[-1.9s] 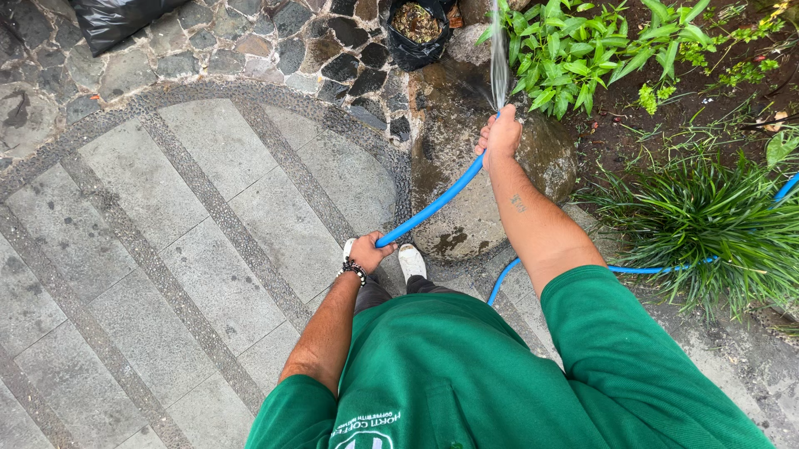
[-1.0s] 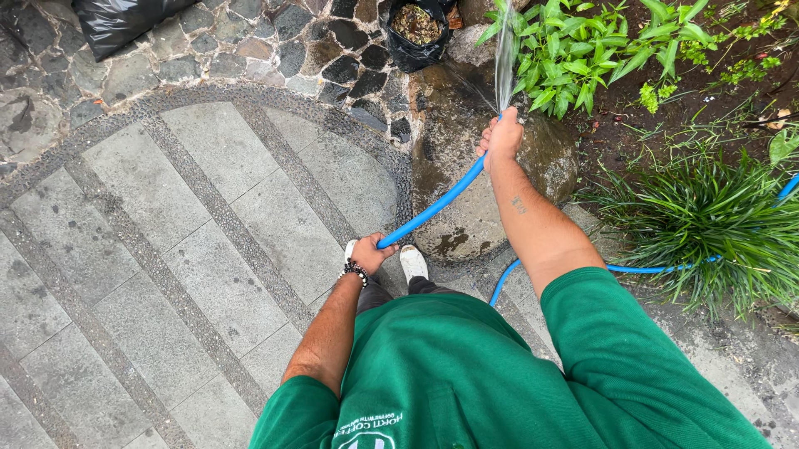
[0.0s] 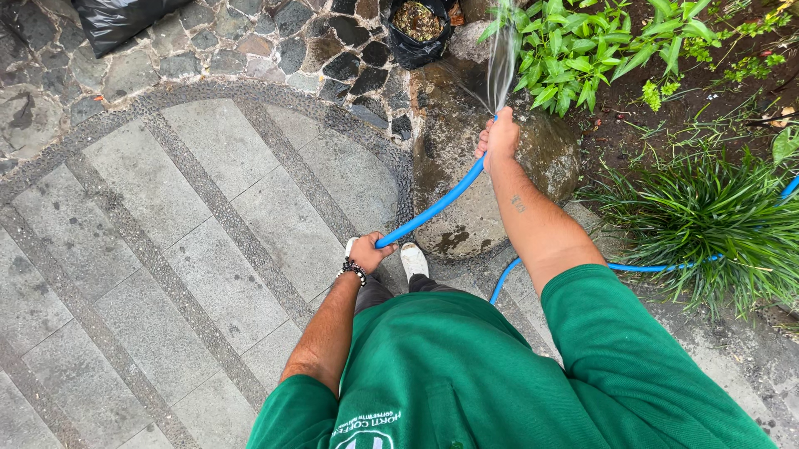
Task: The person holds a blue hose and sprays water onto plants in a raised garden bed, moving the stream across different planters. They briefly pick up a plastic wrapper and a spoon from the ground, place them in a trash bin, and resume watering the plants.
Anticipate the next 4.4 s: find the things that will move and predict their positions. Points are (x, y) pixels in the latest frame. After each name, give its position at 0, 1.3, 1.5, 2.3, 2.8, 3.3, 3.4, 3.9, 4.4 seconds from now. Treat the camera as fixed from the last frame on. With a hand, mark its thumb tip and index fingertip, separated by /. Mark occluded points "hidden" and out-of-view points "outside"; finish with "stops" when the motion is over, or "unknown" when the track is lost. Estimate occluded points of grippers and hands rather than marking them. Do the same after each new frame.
blue garden hose: (441, 205) (436, 207) (435, 208) (436, 205) (438, 212) (437, 211) (437, 211) (439, 214) (439, 229)
right hand: (504, 109)/(494, 127) (491, 107)/(480, 127) (488, 107)/(478, 126) (491, 106)/(481, 126) (489, 115)/(481, 135) (488, 112)/(480, 133) (490, 114)/(480, 135) (493, 114)/(485, 137) (481, 133)/(476, 155)

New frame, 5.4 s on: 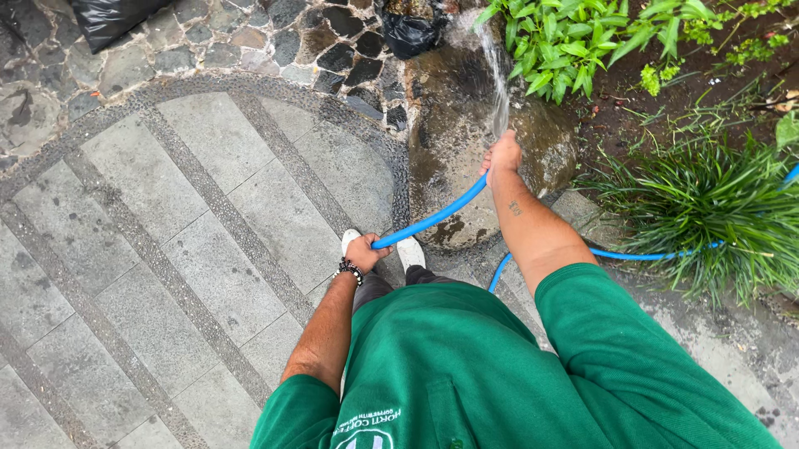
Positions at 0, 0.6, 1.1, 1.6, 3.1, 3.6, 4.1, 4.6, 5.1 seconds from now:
blue garden hose: (439, 216) (471, 275) (482, 354) (516, 393) outside outside outside outside outside
left hand: (394, 250)/(381, 248) (417, 288)/(407, 279) (432, 361)/(421, 351) (461, 407)/(448, 398) outside outside outside outside outside
right hand: (514, 124)/(495, 147) (562, 220)/(548, 236) (594, 309)/(571, 317) (607, 334)/(589, 349) outside outside outside outside outside

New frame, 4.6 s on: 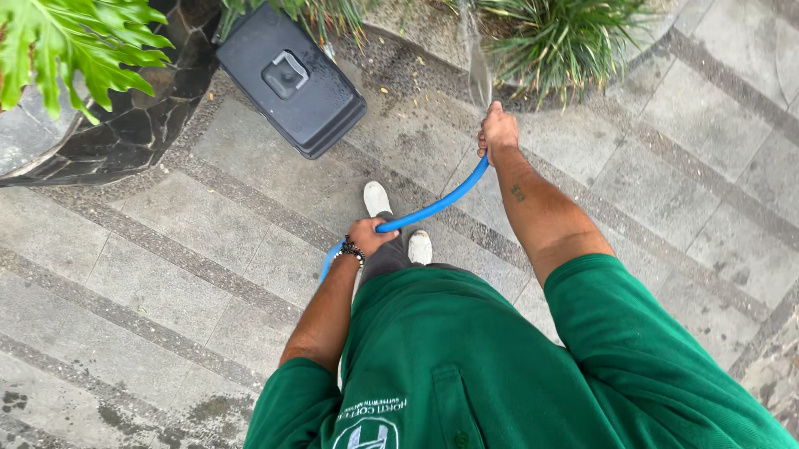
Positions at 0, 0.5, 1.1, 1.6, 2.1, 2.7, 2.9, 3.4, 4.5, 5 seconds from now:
blue garden hose: (443, 203) (416, 169) (415, 163) (415, 152) (420, 155) (453, 164) stops
left hand: (398, 234)/(389, 229) (377, 211)/(368, 208) (379, 207)/(371, 204) (390, 196)/(382, 194) (395, 197)/(387, 195) (429, 204)/(418, 198) stops
right hand: (496, 102)/(487, 125) (462, 57)/(454, 82) (444, 49)/(437, 75) (435, 41)/(429, 68) (448, 46)/(440, 72) (477, 59)/(468, 86) (482, 66)/(473, 89) (486, 69)/(478, 93) (493, 66)/(480, 88) (497, 68)/(485, 89)

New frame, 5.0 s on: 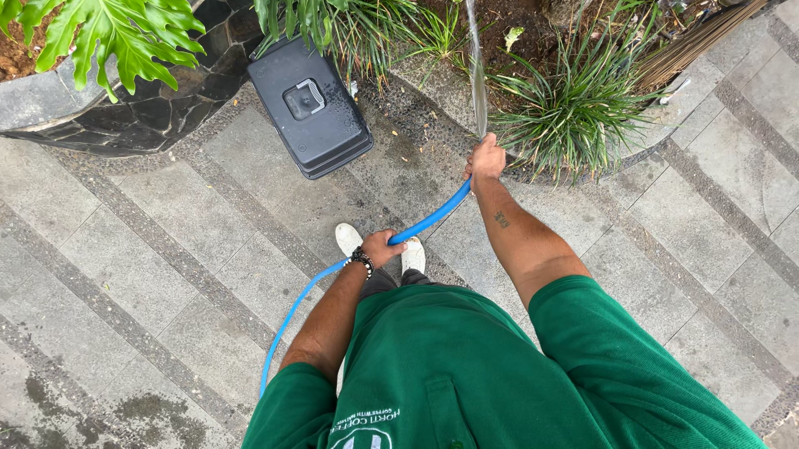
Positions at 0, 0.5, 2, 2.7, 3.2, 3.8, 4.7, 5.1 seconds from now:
blue garden hose: (438, 216) (440, 222) (442, 227) (444, 234) (444, 237) (446, 241) (447, 256) (450, 251)
left hand: (407, 247)/(398, 240) (407, 253)/(396, 247) (407, 255)/(399, 248) (407, 259)/(399, 252) (407, 260)/(398, 255) (409, 263)/(400, 257) stops
right hand: (491, 136)/(477, 152) (483, 139)/(472, 160) (491, 149)/(480, 169) (497, 163)/(486, 181) (499, 170)/(487, 186) (507, 177)/(492, 193) (520, 207)/(502, 217) (523, 203)/(505, 212)

